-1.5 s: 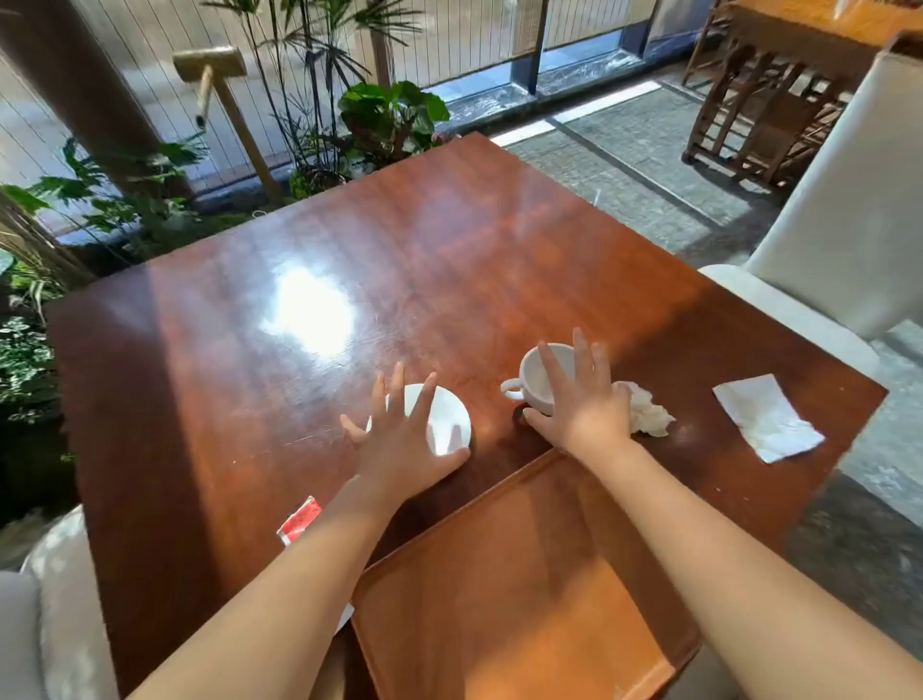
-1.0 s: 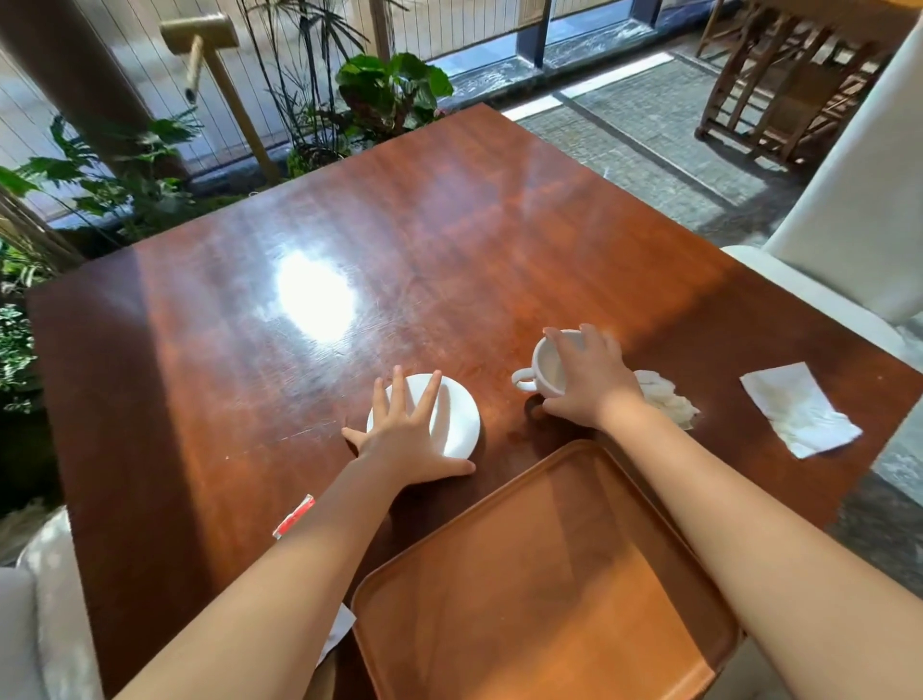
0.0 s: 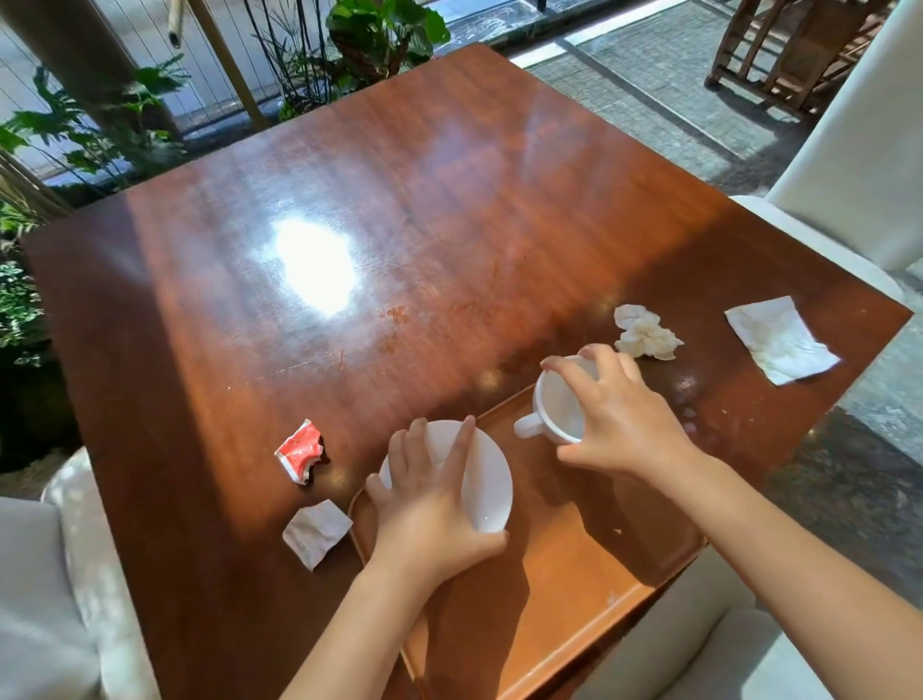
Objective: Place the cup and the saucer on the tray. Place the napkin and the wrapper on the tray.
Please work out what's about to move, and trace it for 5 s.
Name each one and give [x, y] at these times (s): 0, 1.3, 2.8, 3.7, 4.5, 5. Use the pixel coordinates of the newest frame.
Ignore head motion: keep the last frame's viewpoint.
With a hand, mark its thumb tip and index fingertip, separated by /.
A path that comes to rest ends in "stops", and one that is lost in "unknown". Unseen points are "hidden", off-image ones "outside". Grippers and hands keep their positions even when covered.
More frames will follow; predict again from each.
crumpled napkin: [645, 333] [645, 333] [600, 523] [577, 538] [565, 534] [565, 534]
flat white napkin: [780, 341] [780, 341] [658, 469] [629, 471] [641, 489] [641, 489]
red wrapper: [300, 452] [300, 452] [300, 452] [300, 452] [319, 438] [310, 449]
small white paper wrapper: [316, 533] [316, 533] [316, 533] [316, 533] [293, 543] [285, 556]
left hand: [502, 524]/[468, 413] [613, 358]/[610, 312] [579, 566]/[600, 525] [557, 590]/[569, 518] [292, 470]/[327, 436] [295, 493]/[315, 467]
right hand: [561, 447]/[546, 361] [706, 356]/[704, 325] [666, 505]/[655, 485] [626, 536]/[623, 494] [337, 564]/[321, 530] [331, 590]/[316, 557]

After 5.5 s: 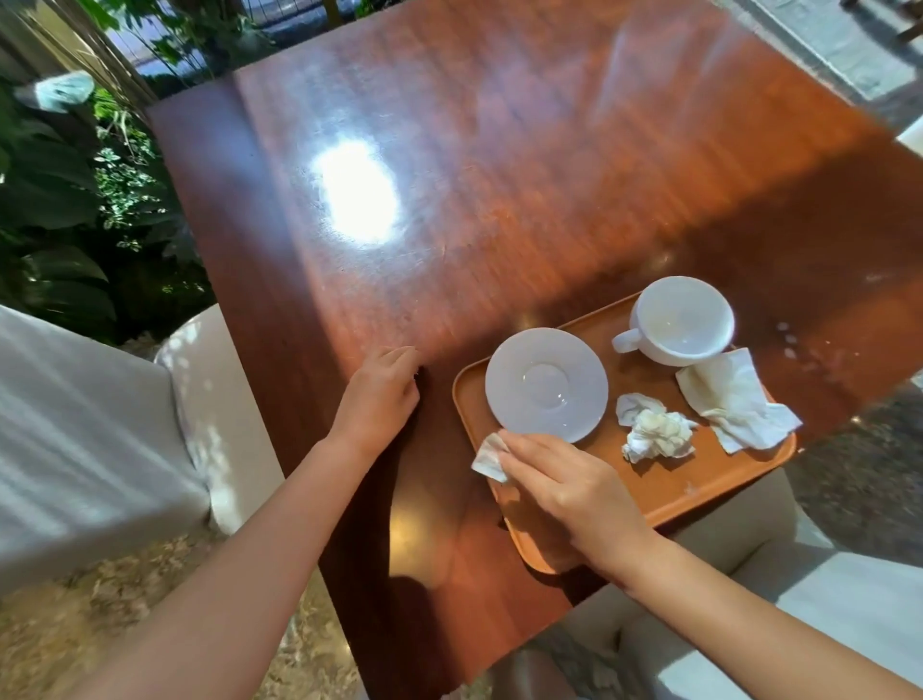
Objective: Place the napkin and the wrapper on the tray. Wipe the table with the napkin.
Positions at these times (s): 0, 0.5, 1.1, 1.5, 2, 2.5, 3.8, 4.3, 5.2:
orange-brown tray: [617, 423] [617, 423] [617, 423] [619, 430] [562, 377] [501, 324] stops
flat white napkin: [736, 400] [736, 400] [736, 400] [736, 400] [736, 400] [736, 400] [675, 288] [847, 329] [790, 380]
small white paper wrapper: [492, 458] [585, 489] [604, 491] [487, 378] stops
left hand: [403, 381]/[418, 375] [511, 483]/[531, 465] [558, 513]/[575, 490] [500, 517]/[510, 485] [445, 471]/[441, 426] [410, 414]/[394, 374] [623, 470]/[633, 417] [655, 453]/[662, 401] [656, 448]/[664, 398]
right hand: [527, 484]/[505, 451] [614, 514]/[601, 490] [632, 516]/[630, 507] [701, 504]/[688, 497] [628, 456]/[615, 452] [562, 400]/[555, 391] [698, 322]/[681, 299] [876, 329]/[868, 309] [813, 407]/[801, 365]

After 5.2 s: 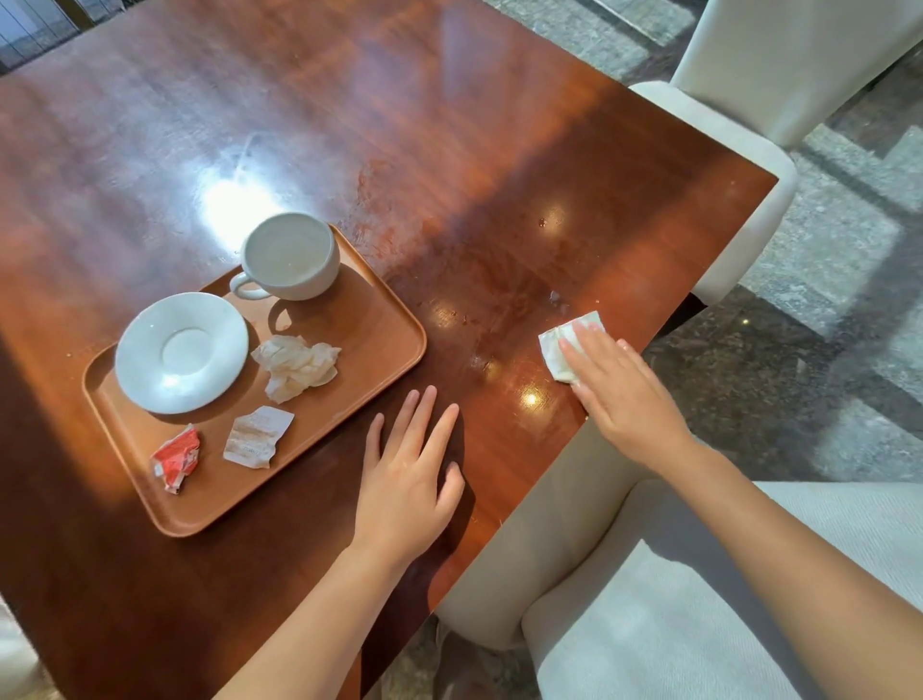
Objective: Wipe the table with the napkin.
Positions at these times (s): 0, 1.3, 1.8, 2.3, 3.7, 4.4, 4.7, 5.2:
flat white napkin: [571, 346] [620, 247] [499, 359] [484, 390] [386, 430] [346, 324] [342, 328] [360, 332]
left hand: [449, 458]/[452, 402] [449, 460]/[449, 401] [454, 465]/[442, 395] [409, 486]/[390, 423] [348, 543]/[339, 477] [348, 544]/[338, 478] [345, 545]/[340, 479] [114, 468]/[91, 449]
right hand: [577, 374]/[569, 332] [579, 277]/[601, 241] [510, 385]/[496, 335] [481, 454]/[486, 392] [416, 446]/[392, 419] [355, 354]/[342, 315] [361, 353]/[344, 320] [393, 293]/[393, 257]

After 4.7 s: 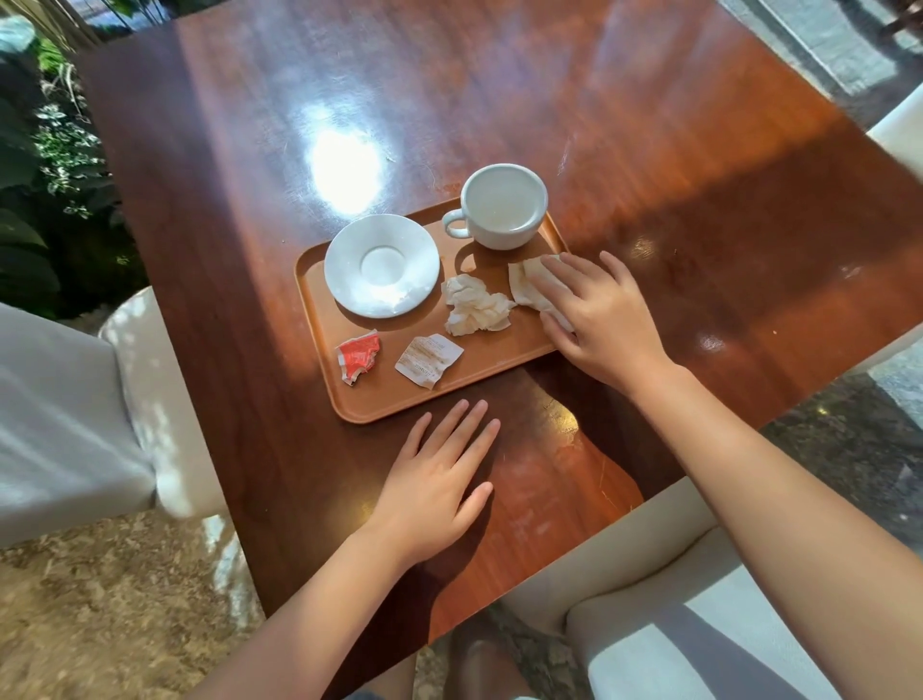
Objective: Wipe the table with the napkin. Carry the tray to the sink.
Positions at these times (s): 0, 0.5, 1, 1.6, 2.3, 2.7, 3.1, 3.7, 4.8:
orange-brown tray: [440, 303] [440, 303] [451, 302] [439, 307] [125, 448] outside hidden hidden hidden
left hand: [486, 478]/[491, 419] [318, 346]/[300, 324] [316, 329]/[306, 325] [287, 331]/[278, 313] outside outside unknown
right hand: [551, 311]/[540, 278] [583, 267]/[589, 233] [573, 256]/[563, 244] [572, 265]/[556, 247] [374, 308]/[337, 297] outside outside outside unknown

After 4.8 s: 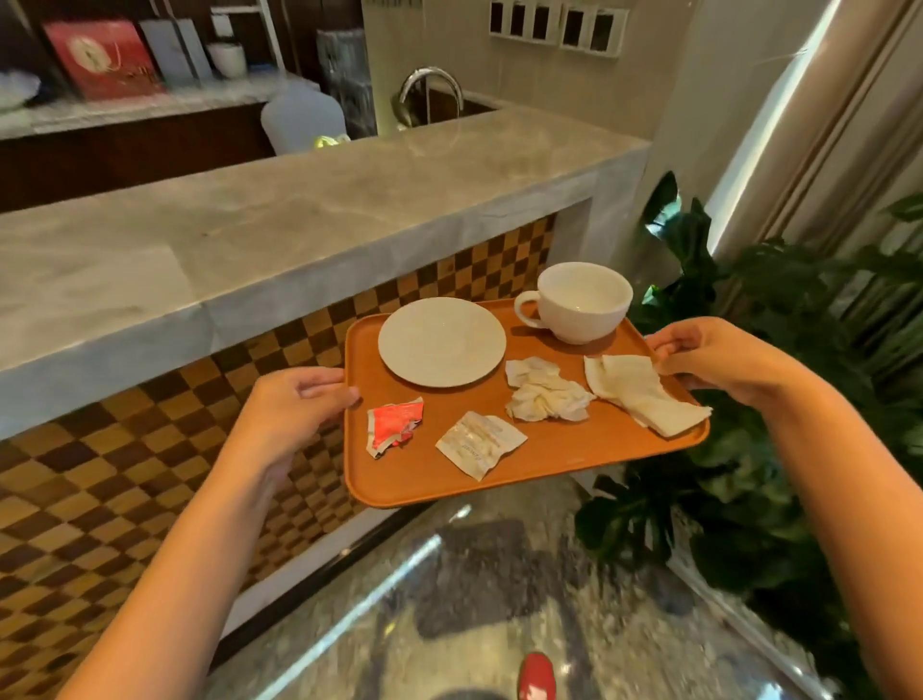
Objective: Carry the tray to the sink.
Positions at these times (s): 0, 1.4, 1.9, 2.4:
orange-brown tray: [516, 398] [459, 162] [450, 167] [448, 169]
left hand: [362, 378]/[364, 363] [393, 153]/[386, 153] [389, 165]/[385, 167] [384, 170]/[373, 169]
right hand: [649, 360]/[634, 350] [524, 141]/[514, 140] [506, 144]/[498, 145] [503, 144]/[495, 143]

